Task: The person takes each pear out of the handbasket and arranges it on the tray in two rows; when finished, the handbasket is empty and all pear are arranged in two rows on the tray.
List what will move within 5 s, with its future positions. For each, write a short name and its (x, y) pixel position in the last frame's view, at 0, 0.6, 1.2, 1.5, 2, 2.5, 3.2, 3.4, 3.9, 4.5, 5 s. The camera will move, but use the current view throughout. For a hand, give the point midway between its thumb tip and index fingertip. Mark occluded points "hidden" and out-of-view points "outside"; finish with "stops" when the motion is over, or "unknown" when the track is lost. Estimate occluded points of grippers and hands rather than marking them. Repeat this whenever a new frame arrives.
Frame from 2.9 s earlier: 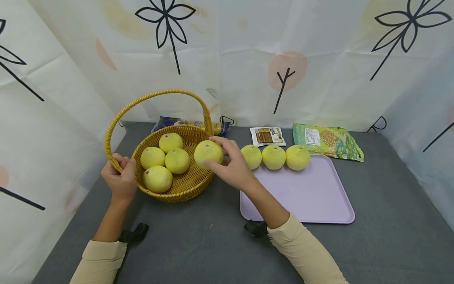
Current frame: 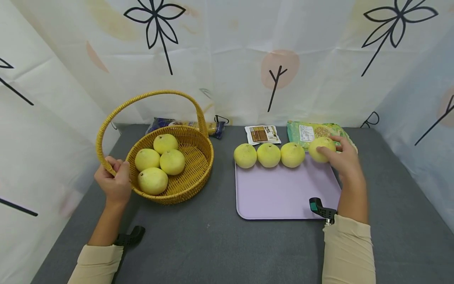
right hand: (326, 141) (323, 145) (321, 147) (319, 150) (319, 143) (294, 132) (190, 158) (174, 162) (168, 158) stops

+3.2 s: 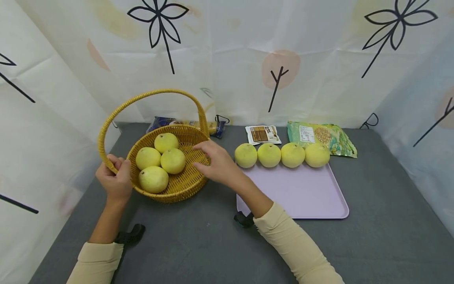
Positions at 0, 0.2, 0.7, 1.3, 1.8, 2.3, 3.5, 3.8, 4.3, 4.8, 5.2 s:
yellow-green pear: (173, 161) (173, 161) (172, 161) (173, 161) (173, 161) (174, 161) (184, 171) (201, 173) (228, 181) (250, 184) (252, 185)
right hand: (191, 157) (175, 161) (169, 157) (169, 158) (168, 159) (168, 160) (182, 170) (200, 171) (228, 181) (250, 185) (251, 185)

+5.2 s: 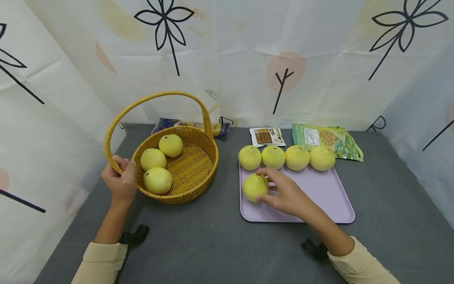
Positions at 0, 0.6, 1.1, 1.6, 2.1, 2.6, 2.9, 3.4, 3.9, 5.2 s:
yellow-green pear: (170, 145) (170, 145) (170, 145) (170, 145) (170, 145) (170, 145) (170, 145) (169, 146) (169, 146) (180, 158)
right hand: (255, 188) (252, 181) (251, 179) (250, 178) (249, 177) (218, 164) (193, 155) (166, 146) (162, 150) (172, 159)

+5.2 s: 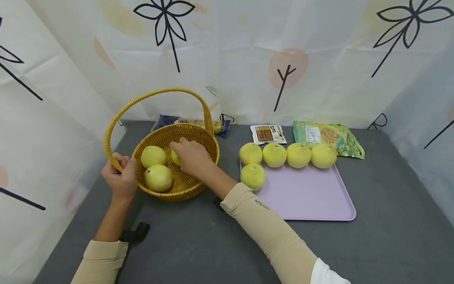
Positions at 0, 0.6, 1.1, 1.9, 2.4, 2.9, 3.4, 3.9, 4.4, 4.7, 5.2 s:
yellow-green pear: (180, 155) (187, 162) (188, 165) (189, 169) (197, 170) (207, 171) (227, 171) (255, 156) (278, 168) (281, 176) (280, 177)
right hand: (173, 156) (184, 163) (182, 169) (183, 171) (192, 171) (203, 173) (223, 172) (254, 155) (276, 165) (278, 174) (277, 176)

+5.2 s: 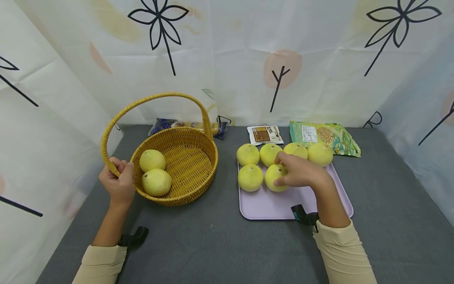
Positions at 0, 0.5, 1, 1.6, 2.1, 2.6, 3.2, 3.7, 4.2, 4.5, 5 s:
right hand: (274, 176) (273, 173) (275, 169) (250, 159) (179, 157) (155, 154) (152, 151) (147, 156) stops

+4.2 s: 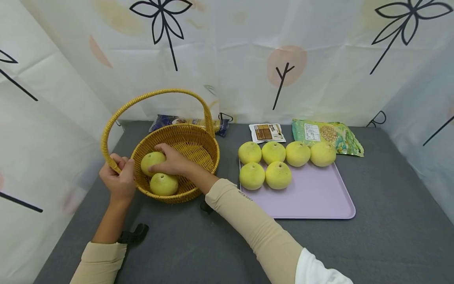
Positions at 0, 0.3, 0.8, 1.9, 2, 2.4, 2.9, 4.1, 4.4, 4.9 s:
yellow-green pear: (153, 163) (154, 163) (157, 161) (181, 155) (184, 154) (198, 155) (215, 156) (278, 160) (295, 162) (310, 158)
right hand: (150, 158) (149, 158) (149, 156) (173, 148) (177, 147) (192, 148) (212, 150) (277, 155) (293, 155) (308, 152)

